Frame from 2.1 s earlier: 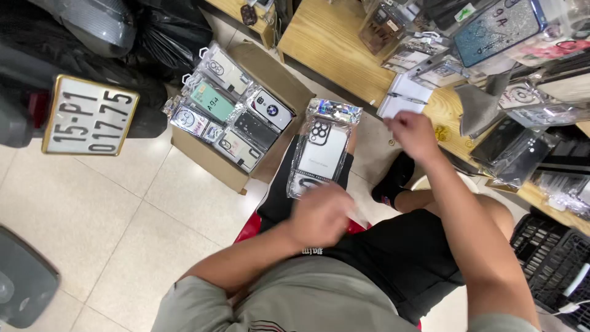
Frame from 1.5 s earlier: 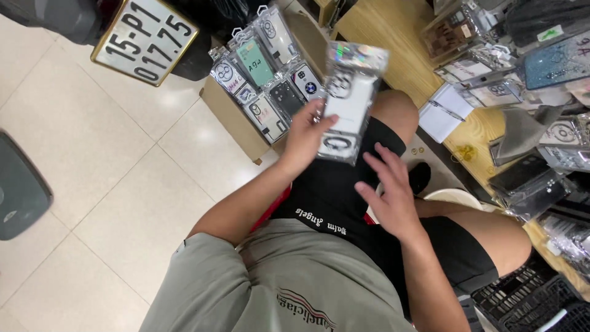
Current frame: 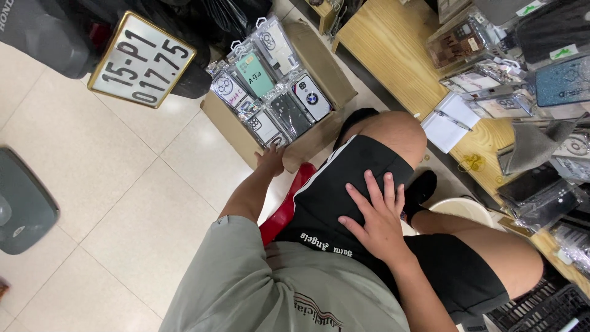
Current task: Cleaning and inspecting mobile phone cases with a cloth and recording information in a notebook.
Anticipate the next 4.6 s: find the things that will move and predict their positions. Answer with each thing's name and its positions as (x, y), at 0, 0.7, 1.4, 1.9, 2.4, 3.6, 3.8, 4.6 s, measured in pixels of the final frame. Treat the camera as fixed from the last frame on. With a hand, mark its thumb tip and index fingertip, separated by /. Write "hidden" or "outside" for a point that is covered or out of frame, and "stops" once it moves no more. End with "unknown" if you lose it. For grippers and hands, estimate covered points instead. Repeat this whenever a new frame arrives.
clear phone case with white insert in packaging: (264, 128) (276, 132) stops
black phone case in plastic sleeve: (549, 203) (549, 203) (549, 203) (549, 203) (549, 203) (542, 204) (530, 195) (580, 240)
left hand: (282, 166)/(284, 148) (339, 207)/(337, 173) (372, 202)/(383, 169) (530, 223)/(533, 191) (528, 235)/(519, 230) (493, 212)/(487, 212) (492, 214)/(486, 214) (482, 185)/(480, 186)
right hand: (340, 219)/(346, 187) (453, 278)/(473, 262) (474, 262)/(515, 256) (514, 224)/(524, 197) (507, 212)/(505, 196) (506, 192)/(521, 192) (506, 195)/(526, 196) (538, 259)/(557, 259)

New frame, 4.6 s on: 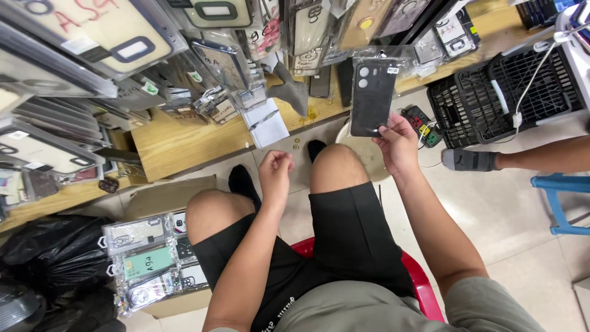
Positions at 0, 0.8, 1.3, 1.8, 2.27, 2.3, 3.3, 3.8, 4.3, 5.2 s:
black phone case in plastic sleeve: (373, 95) (236, 124) (243, 129) (246, 130) (269, 119) (270, 120) (269, 134) (273, 121) (287, 167) (207, 135)
gray cleaning cloth: (290, 92) (290, 92) (295, 95) (307, 92) (297, 93) (297, 93) (266, 106) (276, 124) (254, 118) (244, 182)
left hand: (289, 155)/(290, 157) (218, 122)/(219, 110) (222, 127)/(225, 118) (229, 125)/(228, 115) (255, 122)/(248, 104) (256, 126)/(250, 107) (251, 130)/(246, 107) (260, 128)/(254, 102) (261, 139)/(262, 112) (197, 154)/(196, 131)
right hand: (381, 129)/(386, 116) (310, 89)/(309, 85) (302, 80)/(302, 94) (311, 84)/(316, 85) (308, 89)/(313, 93) (308, 91)/(313, 94) (270, 121)/(263, 103) (279, 129)/(273, 115) (264, 154)/(263, 126) (272, 207)/(236, 182)

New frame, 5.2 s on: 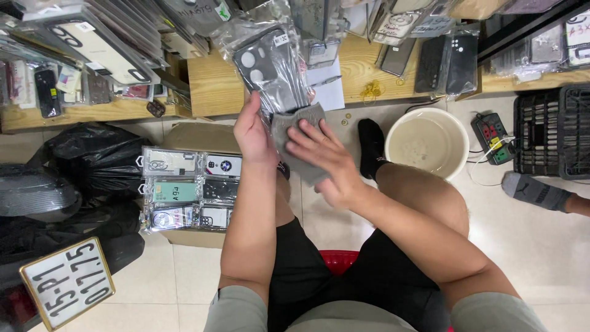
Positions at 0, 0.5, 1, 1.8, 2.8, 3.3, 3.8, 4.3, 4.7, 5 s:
black phone case in plastic sleeve: (273, 78) (322, 118) (283, 83) (317, 106) (255, 86) (323, 108) (322, 105) (303, 81) (241, 97) (295, 97)
gray cleaning cloth: (300, 140) (339, 79) (296, 133) (361, 93) (325, 127) (357, 107) (329, 104) (309, 122) (325, 136) (371, 97)
left hand: (257, 96)/(262, 71) (314, 116)/(322, 87) (261, 103)/(262, 73) (297, 106)/(287, 70) (233, 89)/(224, 69) (305, 104)/(297, 74) (293, 104)/(314, 81) (261, 101)/(284, 75) (221, 87)/(226, 66) (303, 114)/(297, 99)
right hand: (327, 177)/(294, 138) (338, 144)/(319, 82) (297, 188)/(269, 144) (367, 109)/(363, 77) (328, 134)/(312, 113) (359, 109)/(354, 76) (326, 150)/(311, 103) (302, 168)/(281, 129) (339, 127)/(332, 120) (381, 90)/(369, 97)

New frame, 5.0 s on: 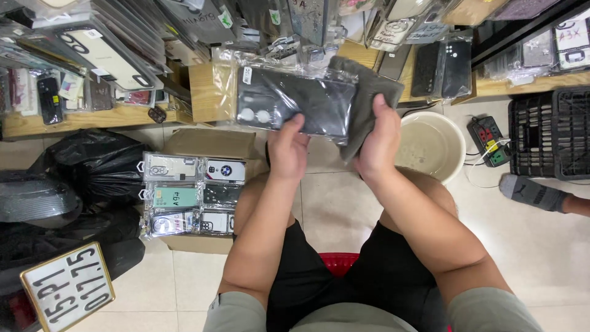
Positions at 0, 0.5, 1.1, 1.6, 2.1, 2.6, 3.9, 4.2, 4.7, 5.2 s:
black phone case in plastic sleeve: (295, 101) (278, 98) (306, 106) (309, 104) (311, 131) (323, 110) (316, 120) (314, 126) (341, 116) (281, 78)
gray cleaning cloth: (369, 100) (346, 116) (369, 98) (380, 90) (365, 95) (394, 75) (369, 95) (357, 103) (384, 98) (301, 134)
left hand: (303, 117)/(296, 103) (300, 110)/(301, 102) (324, 117)/(329, 115) (321, 111)/(318, 102) (336, 120)/(337, 115) (330, 118)/(333, 114) (332, 118)/(336, 110) (333, 118)/(340, 108) (334, 135)/(330, 125) (256, 98)/(294, 84)
right hand: (378, 93)/(366, 100) (346, 122)/(346, 94) (368, 106)/(369, 75) (379, 112)/(374, 77) (360, 117)/(353, 87) (393, 99)/(395, 65) (377, 107)/(372, 74) (358, 123)/(352, 92) (409, 96)/(393, 74) (296, 175)/(277, 139)

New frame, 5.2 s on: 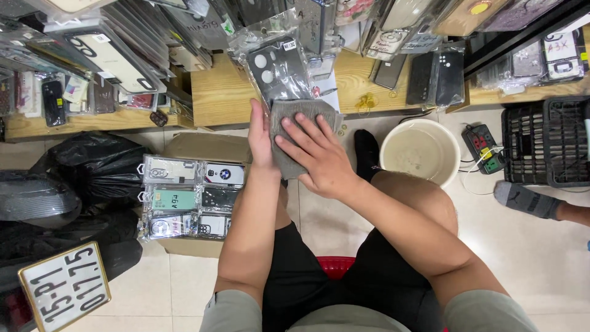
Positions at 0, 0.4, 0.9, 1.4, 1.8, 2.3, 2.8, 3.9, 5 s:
black phone case in plastic sleeve: (281, 81) (319, 117) (324, 113) (338, 128) (293, 100) (321, 143) (292, 106) (290, 95) (322, 118)
gray cleaning cloth: (300, 134) (338, 90) (375, 88) (363, 84) (299, 148) (328, 106) (294, 162) (297, 148) (367, 85)
left hand: (257, 99)/(294, 86) (315, 113)/(337, 101) (311, 118)/(320, 98) (332, 128)/(340, 99) (279, 104)/(288, 92) (317, 124)/(319, 102) (288, 99)/(284, 78) (260, 113)/(302, 99) (319, 125)/(314, 94)
right hand: (294, 173)/(277, 139) (323, 120)/(317, 88) (388, 75)/(380, 78) (362, 92)/(356, 66) (310, 181)/(286, 147) (337, 143)/(318, 106) (312, 206)/(283, 164) (299, 198)/(275, 152) (374, 108)/(360, 84)

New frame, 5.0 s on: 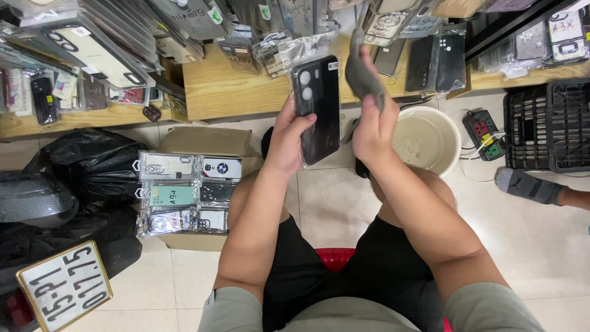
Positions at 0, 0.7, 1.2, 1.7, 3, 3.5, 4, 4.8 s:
black phone case in plastic sleeve: (317, 109) (271, 75) (260, 81) (293, 83) (309, 125) (307, 123) (310, 124) (303, 125)
gray cleaning cloth: (362, 74) (297, 124) (323, 128) (343, 117) (320, 100) (326, 98) (331, 111) (322, 106)
left hand: (314, 117)/(308, 84) (254, 90)/(257, 74) (243, 90)/(233, 80) (283, 99)/(280, 91) (314, 119)/(320, 101) (312, 120)/(322, 110) (322, 121)/(328, 114) (318, 123)/(326, 113)
right hand: (371, 98)/(355, 72) (290, 173)/(266, 136) (338, 106)/(331, 113) (356, 94)/(340, 101) (314, 147)/(299, 104) (322, 131)/(311, 99) (336, 110)/(321, 91) (315, 136)/(301, 103)

